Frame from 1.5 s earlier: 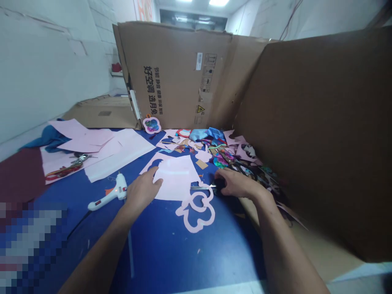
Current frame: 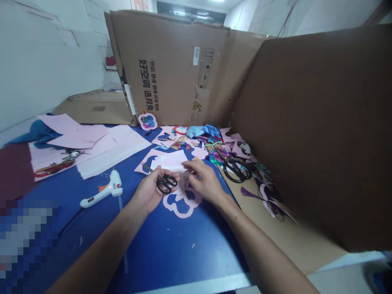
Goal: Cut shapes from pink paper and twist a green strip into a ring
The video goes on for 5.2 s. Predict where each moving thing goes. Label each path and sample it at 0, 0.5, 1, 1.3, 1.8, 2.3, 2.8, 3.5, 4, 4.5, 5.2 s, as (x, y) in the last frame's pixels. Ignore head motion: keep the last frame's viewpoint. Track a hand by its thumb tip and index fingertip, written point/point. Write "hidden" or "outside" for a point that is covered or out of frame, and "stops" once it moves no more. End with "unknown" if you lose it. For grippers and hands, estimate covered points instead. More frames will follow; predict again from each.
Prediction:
small black-handled scissors: (162, 180) (163, 182) (159, 183) (160, 183) (159, 184) (160, 184) (163, 188) (165, 188) (164, 185) (179, 173) (185, 172)
small brown cardboard piece: (197, 162) (197, 162) (197, 162) (197, 162) (197, 164) (198, 160) (172, 174) (168, 173) (165, 171) (159, 168) (172, 179)
left hand: (162, 167)/(170, 173) (165, 165)/(172, 175) (163, 161)/(174, 175) (154, 159)/(177, 175) (162, 166)/(172, 177) (170, 173)/(172, 171) (175, 174)/(171, 178) (174, 175)/(168, 177) (169, 176)/(165, 176) (162, 170)/(159, 168) (181, 185)/(178, 181)
right hand: (192, 174)/(181, 166) (199, 164)/(200, 166) (206, 160)/(203, 162) (200, 165)/(203, 165) (199, 167)/(204, 167) (203, 161)/(204, 160) (182, 174)/(183, 170) (167, 196)/(160, 178) (166, 194)/(160, 179) (177, 180)/(177, 167) (182, 178)/(183, 169)

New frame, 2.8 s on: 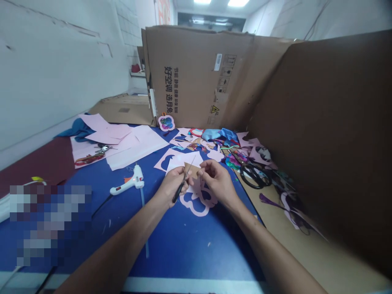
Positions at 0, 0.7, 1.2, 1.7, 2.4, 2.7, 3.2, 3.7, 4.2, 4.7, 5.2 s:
small black-handled scissors: (183, 183) (184, 183) (184, 180) (199, 170) (204, 170) (204, 170) (198, 179) stops
small brown cardboard piece: (192, 171) (188, 169) (185, 168) (179, 164) (191, 175) (186, 168) (179, 164) stops
left hand: (194, 171)/(190, 175) (193, 172)/(187, 174) (188, 173)/(184, 172) (182, 166)/(179, 164) (199, 182)/(196, 179) (191, 171)/(186, 171) (184, 166)/(180, 167) (185, 170)/(183, 169) (185, 170)/(182, 169) (185, 171)/(183, 170) (184, 167)/(181, 169)
right hand: (201, 172)/(201, 168) (186, 191)/(180, 173) (185, 189)/(180, 174) (197, 176)/(196, 165) (201, 175)/(201, 167) (199, 174)/(201, 167) (192, 182)/(192, 178) stops

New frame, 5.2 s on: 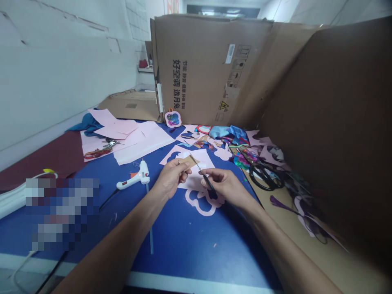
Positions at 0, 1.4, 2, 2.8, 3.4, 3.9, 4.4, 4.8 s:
small black-handled scissors: (205, 178) (204, 178) (205, 177) (204, 180) (213, 168) (209, 170) (211, 169) (206, 177)
small brown cardboard piece: (188, 162) (187, 161) (188, 162) (187, 163) (189, 165) (201, 180) (193, 162) (190, 160)
left hand: (190, 164)/(187, 166) (189, 166)/(186, 166) (190, 167)/(187, 166) (189, 164)/(187, 166) (192, 166)/(190, 165) (204, 182)/(201, 184) (194, 166)/(189, 166) (191, 163)/(187, 164)
right hand: (200, 181)/(198, 176) (200, 182)/(198, 177) (200, 182)/(199, 175) (197, 185)/(196, 178) (206, 172)/(208, 167) (204, 176)/(205, 166) (204, 175)/(204, 169) (199, 181)/(200, 175)

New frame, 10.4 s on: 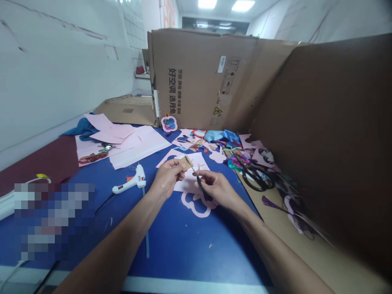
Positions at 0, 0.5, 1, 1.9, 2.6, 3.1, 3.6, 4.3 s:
small black-handled scissors: (198, 180) (220, 165) (223, 165) (218, 164) (218, 164) (218, 164) stops
right hand: (193, 183)/(192, 178) (216, 167)/(218, 162) (221, 169)/(223, 161) (217, 170)/(216, 163) (216, 168)/(217, 162) stops

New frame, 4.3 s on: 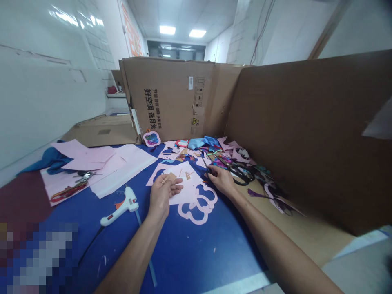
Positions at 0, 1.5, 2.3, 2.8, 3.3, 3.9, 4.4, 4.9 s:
small black-handled scissors: (209, 169) (211, 173) (212, 171) (214, 173) (215, 174) (213, 172) (217, 174) (217, 174)
small brown cardboard piece: (171, 177) (179, 178) (180, 178) (182, 179) (176, 178) (180, 179) (190, 187) (192, 185)
left hand: (176, 177)/(172, 177) (182, 181)/(179, 182) (182, 184)/(179, 185) (182, 185)/(181, 187) (179, 183)/(176, 175) (182, 186)/(181, 176) (189, 192)/(189, 178) (194, 187)/(190, 184)
right hand: (207, 174)/(207, 168) (214, 177)/(210, 173) (212, 173)/(210, 168) (216, 178)/(213, 174) (215, 179)/(214, 173) (216, 174)/(212, 170) (193, 193)/(187, 181) (193, 187)/(193, 186)

